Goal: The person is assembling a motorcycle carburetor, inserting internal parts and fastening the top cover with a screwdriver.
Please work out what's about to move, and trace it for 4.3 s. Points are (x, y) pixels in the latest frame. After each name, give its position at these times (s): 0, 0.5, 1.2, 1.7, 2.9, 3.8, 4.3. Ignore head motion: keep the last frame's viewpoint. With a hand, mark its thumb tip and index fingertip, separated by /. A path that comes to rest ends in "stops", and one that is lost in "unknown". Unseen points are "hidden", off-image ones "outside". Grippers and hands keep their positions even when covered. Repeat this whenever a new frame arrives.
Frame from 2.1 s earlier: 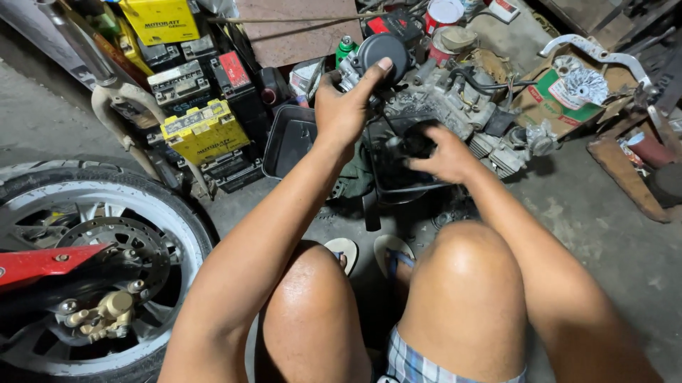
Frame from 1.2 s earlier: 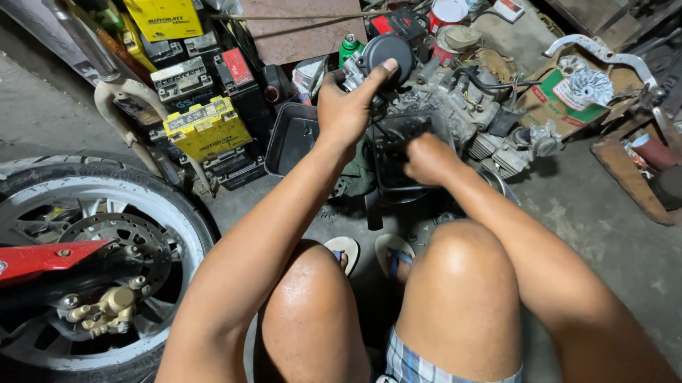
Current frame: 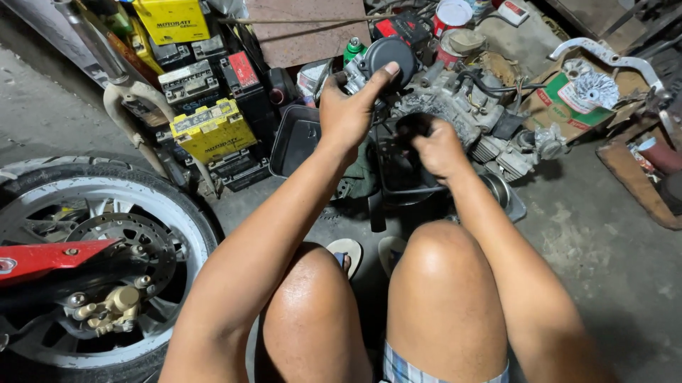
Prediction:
carburetor with black round top cover: (379, 67) (378, 67) (372, 66) (373, 67) (371, 67) (365, 68) (360, 65)
left hand: (391, 67)/(353, 71) (388, 68)/(340, 74) (383, 67)/(336, 72) (382, 67)/(333, 73) (379, 68)/(341, 73) (381, 65)/(346, 78) (370, 67)/(333, 77)
right hand: (402, 134)/(400, 125) (419, 123)/(427, 115) (434, 140)/(428, 129) (450, 112)/(453, 111) (427, 126)/(431, 128) (428, 137)/(426, 131) (428, 88)/(430, 82)

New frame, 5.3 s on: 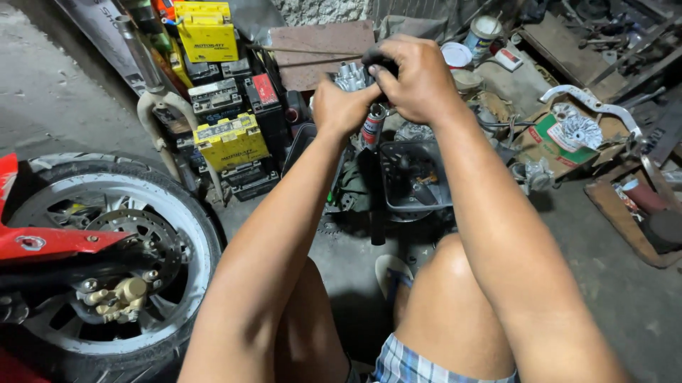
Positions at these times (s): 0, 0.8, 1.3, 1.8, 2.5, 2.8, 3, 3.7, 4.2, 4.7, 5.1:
carburetor with black round top cover: (359, 78) (363, 84) (367, 84) (373, 84) (363, 85) (358, 86) (351, 84) (345, 84) (327, 81) (327, 81) (322, 84)
screwdriver with black and red handle: (419, 189) (419, 189) (419, 189) (419, 189) (419, 189) (419, 189) (419, 189) (412, 181) (416, 94) (392, 100) (391, 101)
left hand: (386, 80)/(325, 75) (384, 96)/(336, 83) (391, 92)/(342, 85) (392, 94)/(342, 85) (384, 92)/(330, 82) (383, 95)/(321, 80) (371, 82)/(307, 86) (362, 83)/(300, 86) (351, 83)/(299, 83) (347, 89)/(284, 81) (347, 96)/(287, 81)
right hand: (373, 65)/(370, 58) (379, 89)/(373, 46) (382, 79)/(387, 74) (385, 85)/(387, 71) (383, 85)/(385, 78) (371, 80)/(382, 76) (417, 81)/(420, 91) (407, 186)/(425, 172) (420, 110)/(421, 90) (399, 117)/(399, 98) (405, 120)/(402, 96)

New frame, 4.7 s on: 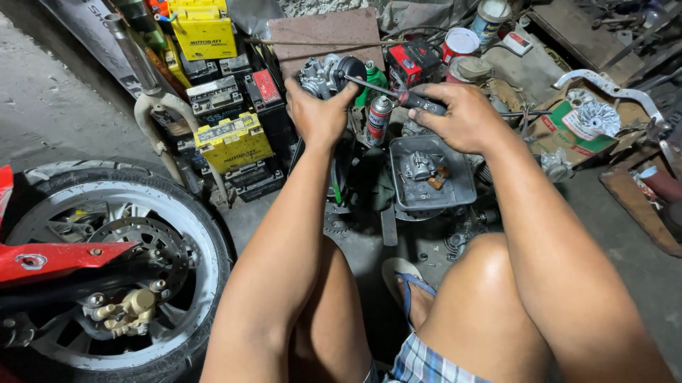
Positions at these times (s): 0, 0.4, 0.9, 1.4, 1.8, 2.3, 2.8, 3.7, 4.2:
carburetor with black round top cover: (331, 77) (326, 80) (336, 82) (330, 84) (324, 80) (318, 77) stops
screwdriver with black and red handle: (407, 99) (406, 99) (412, 98) (415, 95) (414, 95) (413, 82) (406, 84) stops
left hand: (354, 84)/(286, 77) (354, 92)/(289, 77) (357, 89)/(298, 82) (354, 91)/(291, 83) (351, 90)/(285, 79) (344, 93)/(287, 77) (341, 93)/(285, 77) (344, 86)/(274, 79) (343, 86)/(279, 79)
right hand: (411, 114)/(410, 93) (417, 116)/(414, 91) (421, 114)/(417, 91) (412, 107)/(422, 82) (431, 105)/(440, 86) (436, 85)/(445, 69) (443, 67)/(437, 91) (434, 83)/(442, 77) (448, 66)/(433, 98)

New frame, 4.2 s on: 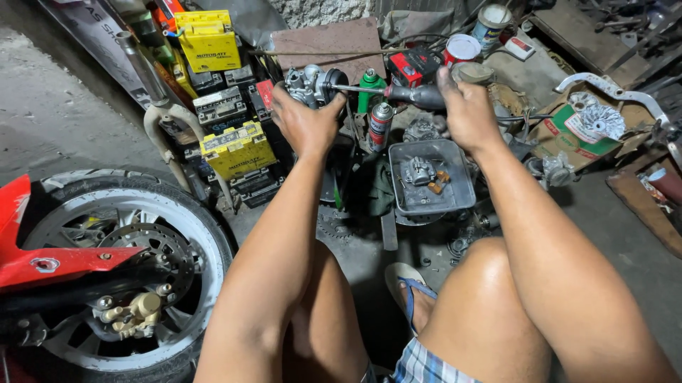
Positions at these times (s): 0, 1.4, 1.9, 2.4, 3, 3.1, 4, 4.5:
screwdriver with black and red handle: (400, 94) (395, 94) (394, 93) (394, 98) (394, 95) (393, 99) (397, 98) (389, 123)
right hand: (440, 74)/(428, 104) (433, 78)/(425, 91) (431, 83)/(431, 95) (431, 79)/(421, 101) (434, 77)/(431, 103) (430, 84)/(426, 106) (418, 106)/(426, 107) (398, 139)/(400, 132)

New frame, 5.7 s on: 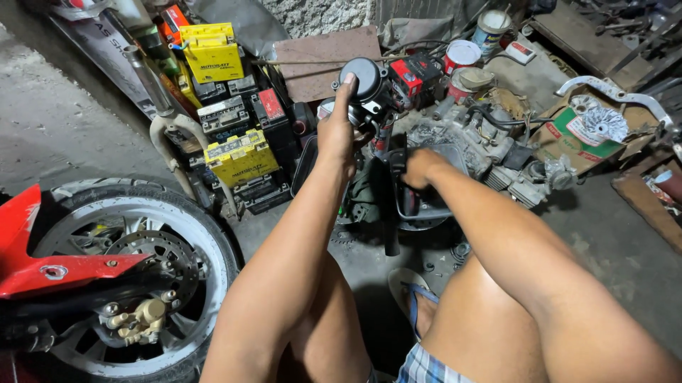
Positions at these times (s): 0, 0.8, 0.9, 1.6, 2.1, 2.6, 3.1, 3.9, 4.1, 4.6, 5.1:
carburetor with black round top cover: (362, 94) (374, 76) (378, 74) (407, 77) (402, 87) (382, 92) (376, 96) (377, 97) (377, 96) (371, 98) (361, 88)
left hand: (348, 82)/(349, 107) (396, 114)/(338, 57) (389, 122)/(348, 54) (408, 169)/(395, 75) (372, 90)/(378, 100) (365, 85)/(388, 102) (363, 88)/(347, 121) (365, 87)/(345, 118) (365, 88)/(347, 121) (361, 89)/(348, 119) (343, 81)/(330, 116)
right hand: (404, 179)/(414, 170) (438, 73)/(409, 92) (423, 81)/(401, 89) (413, 81)/(398, 72) (408, 80)/(404, 65) (430, 98)/(430, 94) (432, 169)/(431, 163) (415, 177)/(420, 180) (421, 182)/(422, 180) (418, 202)/(419, 189) (413, 136)/(411, 121)

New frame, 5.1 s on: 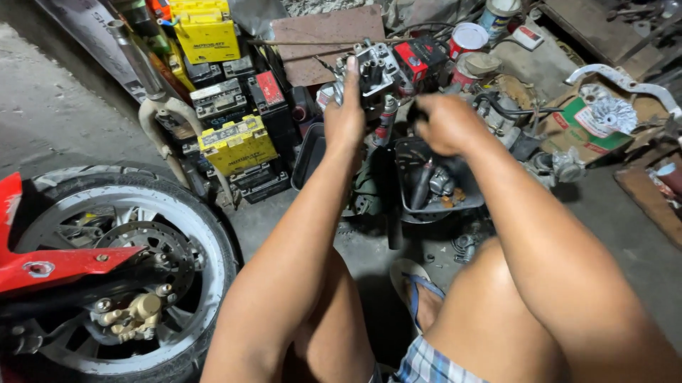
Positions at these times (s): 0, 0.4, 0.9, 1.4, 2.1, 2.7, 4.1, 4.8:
carburetor with black round top cover: (370, 72) (379, 80) (386, 85) (382, 85) (377, 87) (379, 91) (359, 82) (401, 95)
small brass jet: hidden (411, 71) (424, 70) (407, 79) (398, 80) hidden hidden hidden
left hand: (352, 65)/(334, 102) (371, 71)/(336, 94) (383, 76)/(340, 96) (389, 76)/(344, 94) (379, 75)/(336, 94) (386, 79)/(337, 95) (363, 71)/(321, 90) (406, 77)/(378, 92)
right hand: (420, 125)/(418, 108) (422, 73)/(421, 57) (433, 72)/(433, 58) (415, 85)/(413, 70) (412, 84)/(404, 71) (410, 81)/(419, 84) (388, 69)/(398, 80) (435, 86)/(432, 82)

